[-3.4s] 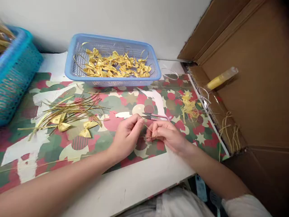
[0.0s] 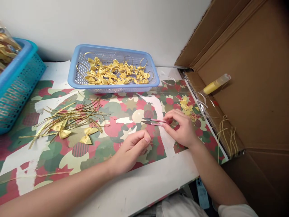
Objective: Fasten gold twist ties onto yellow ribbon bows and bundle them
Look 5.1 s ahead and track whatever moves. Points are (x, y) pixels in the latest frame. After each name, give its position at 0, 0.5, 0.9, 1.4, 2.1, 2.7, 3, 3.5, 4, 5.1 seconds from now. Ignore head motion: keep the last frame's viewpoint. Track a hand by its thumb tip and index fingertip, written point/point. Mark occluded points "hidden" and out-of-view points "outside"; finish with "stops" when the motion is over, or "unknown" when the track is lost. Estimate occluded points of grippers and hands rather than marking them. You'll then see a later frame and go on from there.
pink-handled thread snips: (155, 122) (155, 122) (155, 122) (156, 122) (160, 120) (157, 128) (157, 128) hidden hidden outside
thin gold string: (156, 131) (158, 142) (158, 142) (151, 129) (146, 126) (147, 126) (146, 129) hidden hidden hidden
left hand: (149, 134)/(143, 148) (155, 153)/(151, 163) (157, 154)/(160, 146) (149, 132)/(150, 142) (146, 127)/(148, 137) (147, 128)/(148, 138) (147, 127)/(148, 138) (163, 167)/(162, 178) unknown
right hand: (164, 123)/(165, 125) (152, 137)/(150, 139) (159, 128)/(152, 131) (154, 130)/(149, 120) (160, 123)/(159, 123) (159, 127)/(159, 132) (159, 127)/(160, 132) (150, 133)/(149, 141) (174, 115)/(167, 117) outside

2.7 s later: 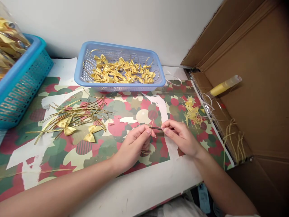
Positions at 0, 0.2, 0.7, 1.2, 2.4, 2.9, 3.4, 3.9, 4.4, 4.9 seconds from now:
pink-handled thread snips: (162, 129) (162, 129) hidden hidden outside stops
left hand: (151, 128)/(152, 138) (151, 128)/(152, 139) (167, 170)/(165, 181) unknown
right hand: (163, 128)/(163, 133) (164, 128)/(164, 133) (155, 134)/(153, 142) (179, 116)/(171, 118) outside outside outside/(167, 214) unknown

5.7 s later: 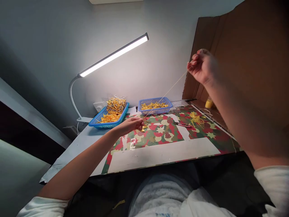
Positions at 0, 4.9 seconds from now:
thin gold string: (166, 94) (164, 135)
left hand: (145, 120)/(142, 126) (128, 194)/(128, 200)
right hand: (195, 54)/(200, 66) (175, 104)/(173, 105)

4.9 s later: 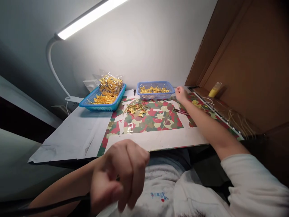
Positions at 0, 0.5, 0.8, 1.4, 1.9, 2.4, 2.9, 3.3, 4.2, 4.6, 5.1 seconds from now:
pink-handled thread snips: (182, 112) (182, 112) (182, 112) (182, 112) (182, 111) (195, 121) (207, 109) (206, 108) (187, 114) stops
thin gold string: (164, 122) (164, 119) (161, 126) (163, 123) (169, 120) (187, 115) (202, 106) (196, 103) (157, 109) stops
left hand: (128, 191)/(126, 189) (145, 116)/(159, 127) (152, 121)/(162, 131) (165, 123)/(161, 128) (172, 122)/(164, 129) (193, 116)/(185, 120) (204, 107)/(201, 109) (197, 105)/(193, 107) (162, 109)/(156, 113) (160, 112)/(154, 116) (155, 110)/(151, 114)
right hand: (177, 90)/(175, 91) (166, 104)/(165, 101) (162, 128)/(157, 124) (164, 122)/(164, 126) (180, 112)/(183, 113) (199, 123)/(191, 127) (208, 108)/(204, 116) (205, 107)/(202, 113) (156, 112)/(155, 108) (157, 113)/(155, 114) (159, 110)/(159, 113)

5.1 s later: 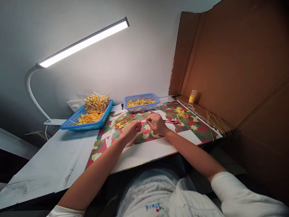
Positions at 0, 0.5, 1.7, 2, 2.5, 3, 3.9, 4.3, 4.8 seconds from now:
left hand: (142, 121)/(138, 126) (144, 124)/(144, 124) (142, 125)/(141, 128) (142, 126)/(140, 129) (143, 127)/(138, 131) (142, 125)/(139, 128) stops
right hand: (146, 121)/(147, 124) (146, 123)/(146, 125) (142, 126)/(145, 127) stops

